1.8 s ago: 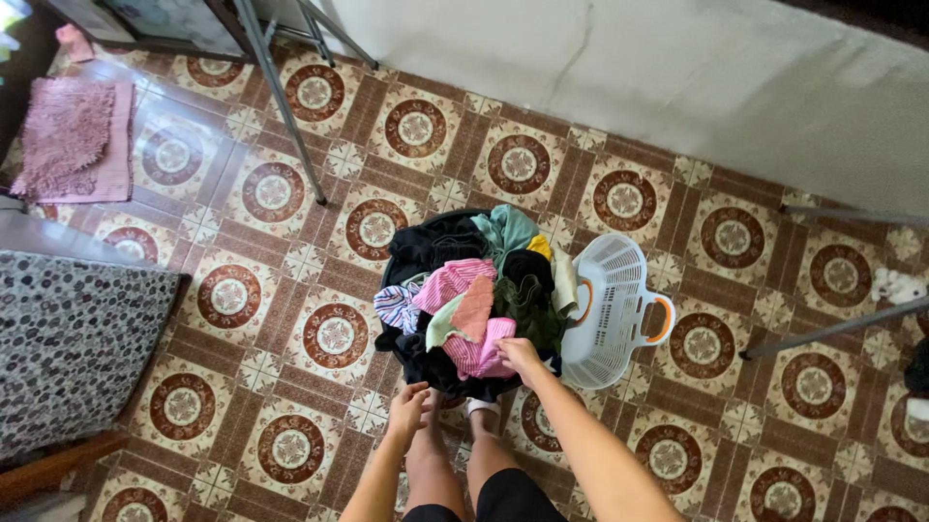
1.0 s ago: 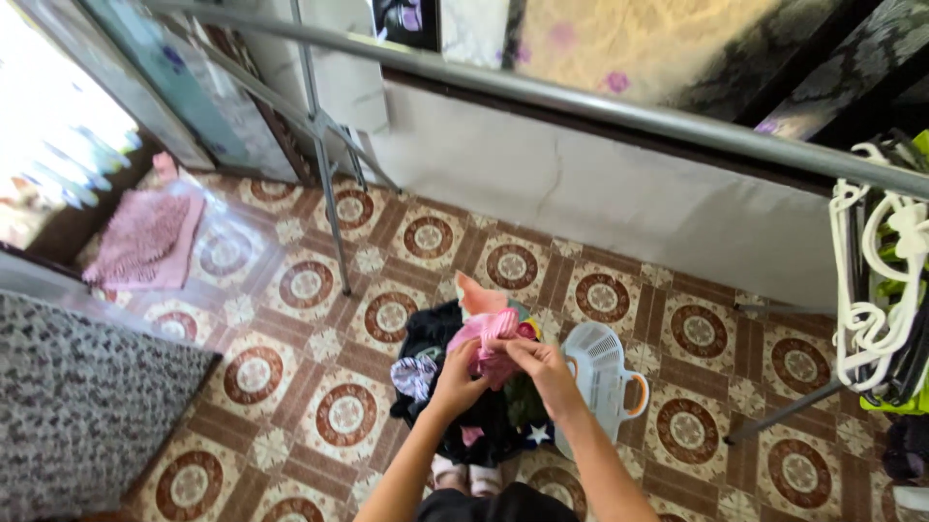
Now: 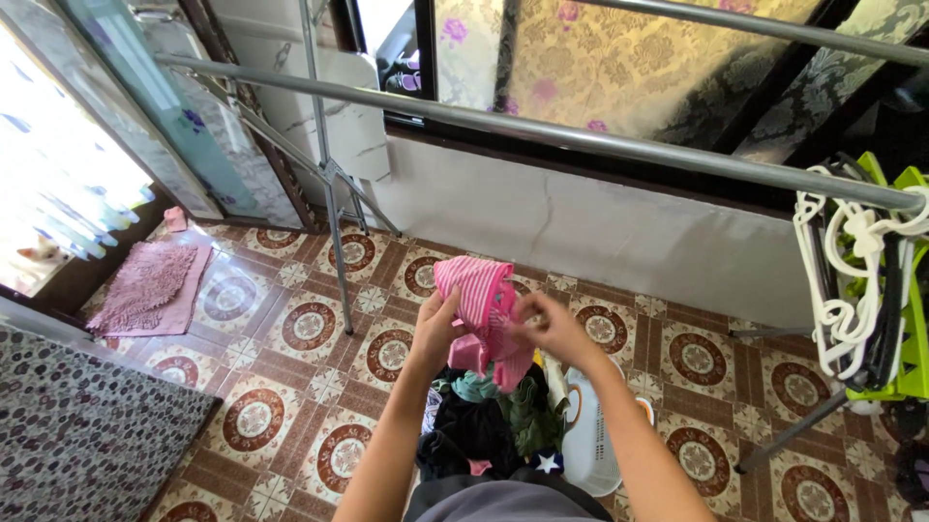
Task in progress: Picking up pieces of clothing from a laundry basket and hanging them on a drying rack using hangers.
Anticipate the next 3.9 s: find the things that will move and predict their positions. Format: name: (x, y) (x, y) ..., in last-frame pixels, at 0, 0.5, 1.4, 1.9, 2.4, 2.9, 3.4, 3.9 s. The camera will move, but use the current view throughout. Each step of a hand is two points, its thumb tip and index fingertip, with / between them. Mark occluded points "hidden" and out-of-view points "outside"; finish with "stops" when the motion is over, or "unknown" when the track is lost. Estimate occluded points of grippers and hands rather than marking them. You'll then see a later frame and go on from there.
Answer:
pink striped child's shirt: (483, 316) (509, 313) (599, 301) (629, 307) (662, 313) (651, 315) (651, 316) (595, 296)
small white hanger with bow: (851, 264) (851, 264) (851, 264) (851, 264) (851, 264) (828, 236) (822, 213) (664, 269)
left hand: (454, 290)/(467, 292) (473, 307)/(492, 288) (518, 267)/(530, 273) (548, 276)/(558, 267) (617, 270)/(639, 246) (648, 258)/(667, 249) (620, 265)/(649, 247) (562, 266)/(586, 242)
right hand: (505, 331)/(514, 319) (559, 288)/(532, 293) (687, 267)/(682, 267) (710, 264)/(722, 269) (813, 264)/(824, 273) (863, 252)/(885, 226) (878, 247)/(898, 223) (745, 291)/(742, 277)

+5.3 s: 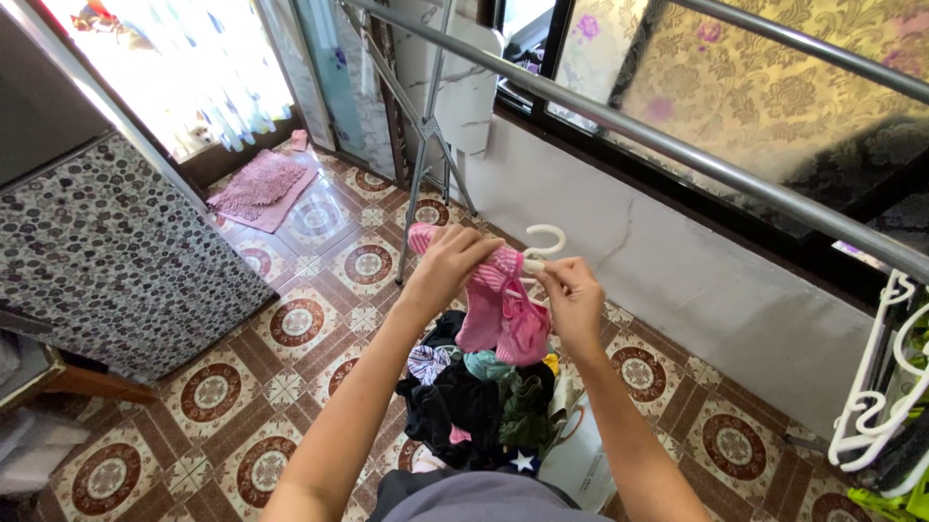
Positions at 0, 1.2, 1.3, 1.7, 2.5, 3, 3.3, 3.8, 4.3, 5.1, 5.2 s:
pink striped child's shirt: (493, 297) (479, 302) (489, 303) (515, 313) (547, 293) (528, 304) (545, 309) (549, 306) (556, 303) (566, 310) (568, 312)
small white hanger with bow: (528, 264) (498, 244) (487, 242) (498, 258) (541, 255) (540, 253) (536, 241) (555, 249) (558, 236) (589, 242) (589, 244)
left hand: (488, 260)/(500, 241) (446, 236)/(446, 231) (434, 236)/(435, 230) (453, 250)/(451, 243) (472, 243)/(476, 230) (470, 233)/(472, 235) (465, 226)/(469, 230) (482, 225)/(486, 233) (488, 226)/(482, 230) (511, 234)/(508, 236) (513, 236)/(506, 238)
right hand: (540, 272)/(538, 263) (508, 347)/(518, 339) (537, 337)/(540, 331) (593, 286)/(588, 282) (624, 268)/(622, 269) (627, 280)/(627, 273) (618, 289)/(625, 278) (615, 273)/(615, 275) (647, 270)/(638, 270) (631, 273)/(657, 281) (644, 269)/(661, 280)

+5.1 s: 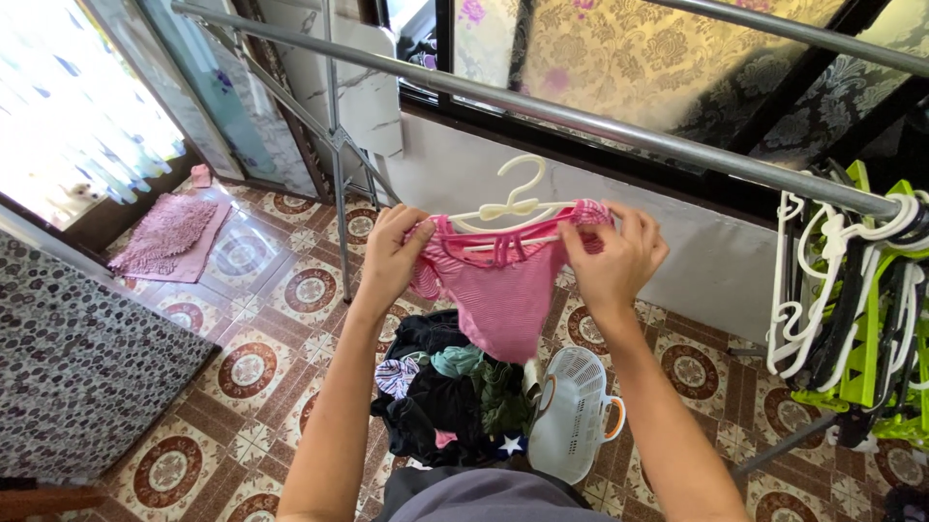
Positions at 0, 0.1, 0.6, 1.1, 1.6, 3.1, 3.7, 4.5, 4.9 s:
pink striped child's shirt: (504, 283) (506, 285) (496, 269) (500, 283) (500, 276) (464, 245) (401, 177) (320, 142) (301, 168)
small white hanger with bow: (508, 213) (509, 215) (503, 213) (498, 214) (497, 216) (438, 168) (321, 64) (261, 72) (242, 81)
left hand: (433, 223)/(431, 226) (434, 225)/(429, 228) (426, 220)/(422, 226) (423, 221)/(428, 228) (420, 222)/(424, 231) (381, 164)/(379, 167) (366, 138)/(367, 133) (294, 133)/(292, 137) (283, 163)/(252, 145)
right hand: (554, 233)/(579, 235) (564, 226)/(582, 233) (583, 225)/(596, 230) (565, 240)/(589, 234) (562, 242)/(601, 230) (525, 212)/(520, 210) (379, 142)/(393, 140) (353, 219)/(365, 186) (392, 256)/(405, 230)

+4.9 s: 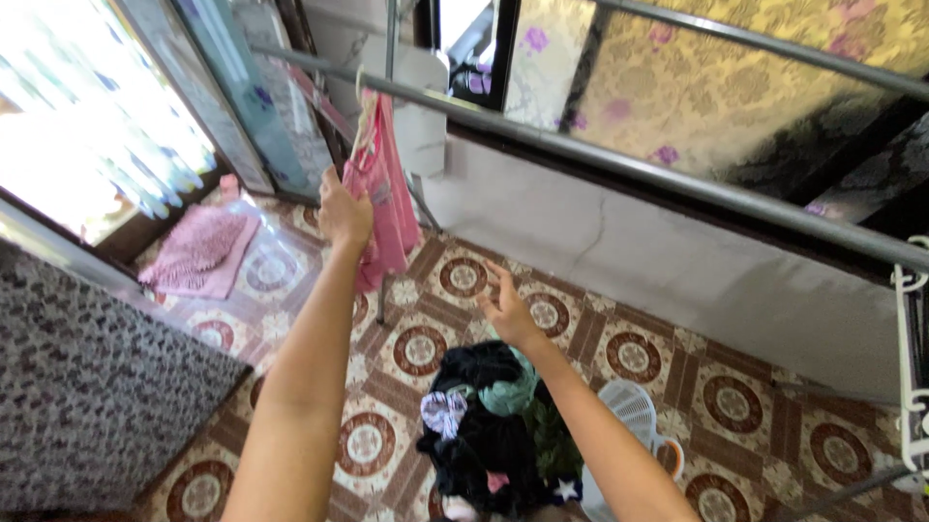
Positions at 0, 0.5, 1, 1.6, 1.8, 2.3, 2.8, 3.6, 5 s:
pink striped child's shirt: (382, 196) (413, 188) stops
small white hanger with bow: (364, 116) hidden hidden hidden hidden (405, 93) stops
black elastic-waist pants: (476, 365) (476, 365) (476, 365) (481, 340) (477, 334) (487, 341) (591, 338) (682, 368) (709, 402)
left hand: (362, 190)/(329, 169) (472, 357)/(461, 343) (494, 394)/(489, 385) (491, 395)/(489, 388) (490, 400)/(489, 392) (493, 376)/(481, 356) (601, 356)/(586, 299) (641, 326)/(701, 294) (779, 399)/(787, 375)
right hand: (478, 294)/(489, 264) (552, 349)/(553, 336) (519, 381)/(521, 368) (517, 352)/(515, 344) (508, 349)/(509, 334) (520, 347)/(525, 332) (657, 288)/(645, 287) (799, 366)/(815, 356) outside

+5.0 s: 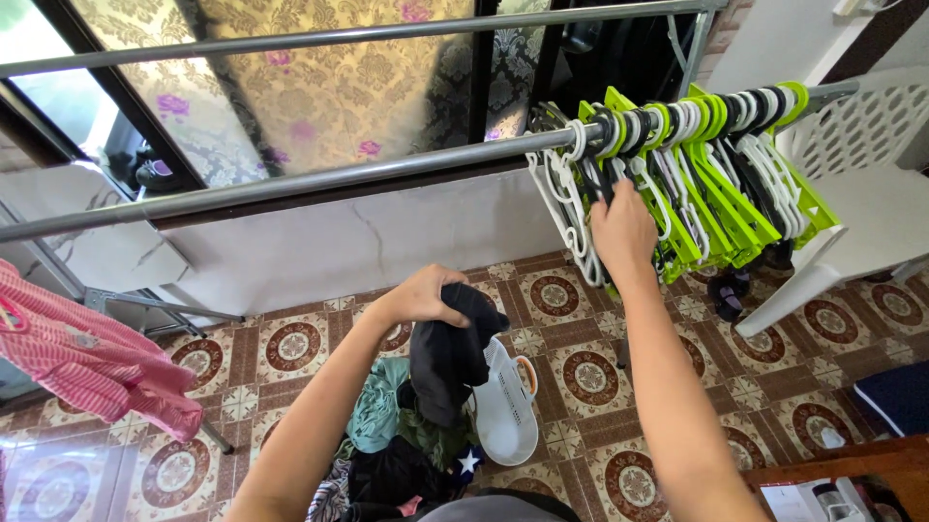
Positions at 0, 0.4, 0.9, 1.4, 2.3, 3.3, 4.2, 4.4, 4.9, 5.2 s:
black elastic-waist pants: (450, 348) (434, 366) (424, 370) (335, 392) (270, 489) (233, 453) (308, 432) (286, 422) (299, 416) (311, 422)
black plastic hanger: (602, 196) (628, 298) (545, 355) (432, 325) (335, 338) (245, 341) (206, 372) (171, 375) (249, 360) (221, 353)
left hand: (463, 323)/(465, 300) (468, 326)/(461, 315) (417, 344)/(432, 322) (309, 347)/(319, 333) (289, 407)/(295, 381) (211, 351)/(184, 364) (191, 399)/(170, 406) (170, 399)/(148, 411) (249, 397)/(216, 412) (231, 382)/(214, 393)
right hand: (599, 201)/(614, 197) (626, 313)/(633, 317) (562, 365)/(568, 363) (480, 317)/(482, 303) (369, 313)/(376, 304) (333, 387)/(334, 345) (435, 283)/(417, 270) (434, 283)/(412, 275) (428, 264)/(413, 262) (369, 283)/(349, 238)

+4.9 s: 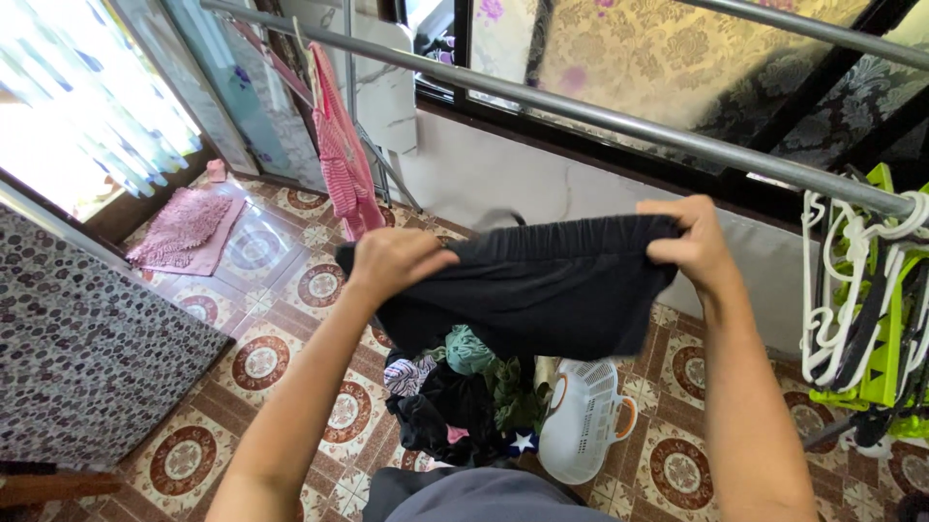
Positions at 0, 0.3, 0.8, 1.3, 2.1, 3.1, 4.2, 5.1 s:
black elastic-waist pants: (515, 290) (525, 300) (510, 311) (520, 301) (508, 305) (463, 195) (394, 134) (386, 220)
black plastic hanger: (501, 226) (497, 207) (528, 225) (507, 208) (511, 222) (415, 54) (379, 48) hidden
left hand: (454, 258)/(427, 253) (452, 238)/(434, 239) (482, 246)/(455, 244) (450, 220)/(439, 228) (414, 206)/(409, 222) (416, 154)/(411, 138) (389, 194)/(379, 178) (453, 341)/(455, 335)
right hand: (657, 250)/(644, 240) (607, 231)/(615, 185) (549, 253)/(565, 257) (603, 258)/(614, 247) (579, 278)/(582, 271) (428, 147)/(443, 138) (399, 181)/(397, 181) (482, 344)/(484, 337)

